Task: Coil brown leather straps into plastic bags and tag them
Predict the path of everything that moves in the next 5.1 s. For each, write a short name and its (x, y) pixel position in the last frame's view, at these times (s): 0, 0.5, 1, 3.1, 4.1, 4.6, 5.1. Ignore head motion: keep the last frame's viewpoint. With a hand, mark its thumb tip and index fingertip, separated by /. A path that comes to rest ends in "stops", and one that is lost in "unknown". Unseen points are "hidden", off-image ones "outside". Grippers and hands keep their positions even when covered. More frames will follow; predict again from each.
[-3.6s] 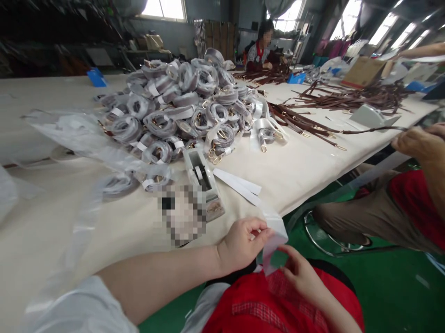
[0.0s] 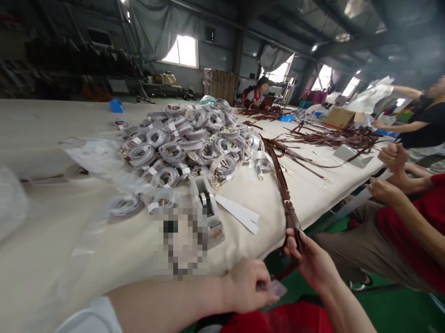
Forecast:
clear plastic sleeve bag: (276, 291) (277, 304) (282, 314) (280, 316) (282, 323) (282, 331) (286, 318)
brown leather strap with gold buckle: (291, 220) (272, 235) (279, 243) hidden hidden hidden hidden
left hand: (279, 307)/(267, 298) (290, 323)/(271, 315) outside/(266, 322) (285, 332)/(280, 322) outside/(279, 332) outside outside/(288, 330)
right hand: (299, 231)/(285, 232) (265, 259)/(260, 264) (266, 275)/(258, 282) unknown

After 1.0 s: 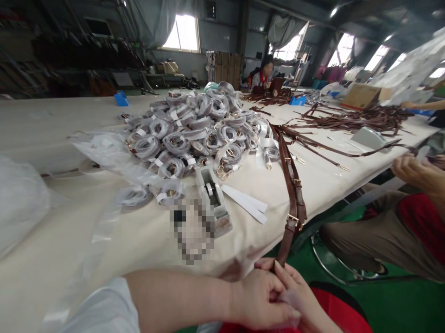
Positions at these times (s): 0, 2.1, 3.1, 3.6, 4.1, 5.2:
clear plastic sleeve bag: (291, 302) (288, 302) (291, 308) (291, 316) (295, 305) (278, 294)
brown leather strap with gold buckle: (289, 233) hidden hidden hidden hidden (320, 241)
left hand: (299, 320)/(274, 307) (293, 318)/(288, 307) (295, 329)/(287, 316) outside/(287, 322) (300, 327)/(297, 315) (288, 278)/(269, 290)

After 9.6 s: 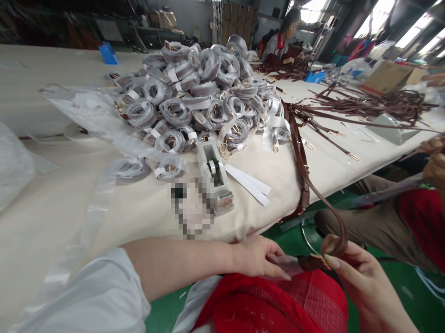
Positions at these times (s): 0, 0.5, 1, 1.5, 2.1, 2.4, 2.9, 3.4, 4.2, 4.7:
clear plastic sleeve bag: (286, 265) (289, 265) (286, 273) (290, 278) (286, 271) (287, 274) (286, 271) (277, 269) (287, 275) (283, 286)
brown leather strap with gold buckle: (335, 253) (354, 257) (361, 264) (369, 274) (345, 256) (366, 277) (339, 258) (311, 252) (367, 278) (345, 276)
left hand: (293, 286)/(288, 268) (294, 276)/(289, 268) (298, 281)/(285, 278) (298, 286)/(287, 285) (295, 279)/(287, 271) (297, 283)/(289, 276) (298, 286)/(293, 276) (301, 293)/(293, 281) (295, 284)/(292, 278) (295, 278)/(296, 281)
right hand: (325, 258)/(324, 250) (338, 263)/(339, 256) unknown

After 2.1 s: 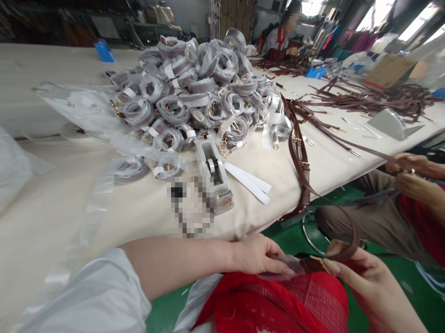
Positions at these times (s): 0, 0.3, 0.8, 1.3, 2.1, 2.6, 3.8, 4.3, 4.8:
clear plastic sleeve bag: (286, 269) (288, 272) (286, 270) (278, 267) (287, 274) (283, 284) (285, 289) (289, 275) (286, 273)
brown leather strap with gold buckle: (346, 254) (367, 275) (339, 256) (312, 250) (369, 277) (346, 274) (348, 305) (362, 277) (357, 262)
left hand: (296, 278)/(287, 269) (298, 281)/(290, 274) (299, 285)/(293, 275) (301, 291)/(293, 279) (295, 283)/(292, 277) (295, 276)/(297, 279) (289, 302)/(276, 300) (293, 290)/(284, 291) (297, 292)/(288, 288)
right hand: (323, 265)/(324, 257) (334, 283)/(339, 281) (316, 269)/(318, 264) (300, 258)/(298, 260) (339, 291)/(343, 287) (320, 295)/(326, 301) (295, 277)/(296, 290) (372, 279)/(339, 262) (341, 267)/(333, 273)

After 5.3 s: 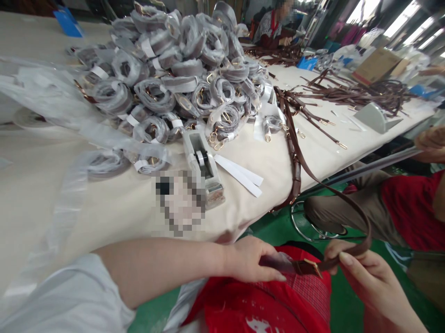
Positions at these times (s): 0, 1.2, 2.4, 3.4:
clear plastic sleeve bag: (280, 265) (273, 273) (271, 261) (271, 259)
brown leather strap with gold buckle: (355, 251) (328, 259) (328, 257) (323, 241)
left hand: (284, 281)/(282, 272) (273, 269)/(279, 262) (278, 274)/(279, 261) (270, 258)/(269, 258)
right hand: (338, 255)/(332, 267) (309, 271)/(310, 285) (295, 270)/(295, 270) (285, 255)/(283, 257)

